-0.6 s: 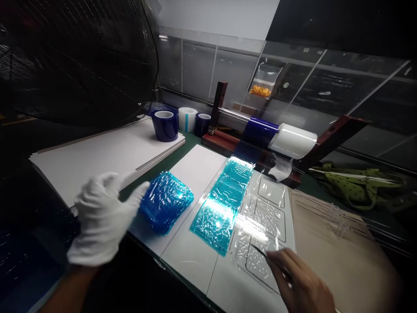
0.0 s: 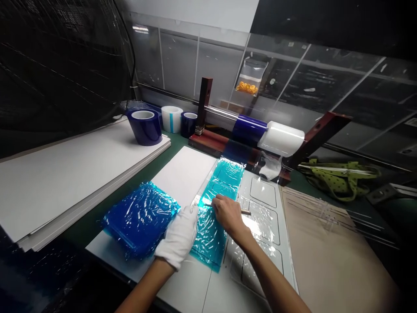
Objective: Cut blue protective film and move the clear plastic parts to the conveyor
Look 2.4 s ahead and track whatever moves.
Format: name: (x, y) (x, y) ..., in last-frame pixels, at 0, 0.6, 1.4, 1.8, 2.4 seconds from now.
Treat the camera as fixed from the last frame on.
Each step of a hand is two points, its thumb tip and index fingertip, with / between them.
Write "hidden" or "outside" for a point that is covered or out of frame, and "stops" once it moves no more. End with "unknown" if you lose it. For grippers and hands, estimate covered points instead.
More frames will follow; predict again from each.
slim metal knife: (227, 208) (271, 248) (252, 295) outside (269, 254)
blue film-covered plastic piece: (208, 238) (208, 238) (215, 257) (189, 243) (142, 218)
left hand: (195, 216)/(197, 210) (207, 231)/(202, 210) (205, 273)/(207, 238) unknown
right hand: (217, 204)/(216, 210) (253, 236)/(251, 240) (226, 270)/(242, 280) outside/(233, 283) (258, 244)/(251, 238)

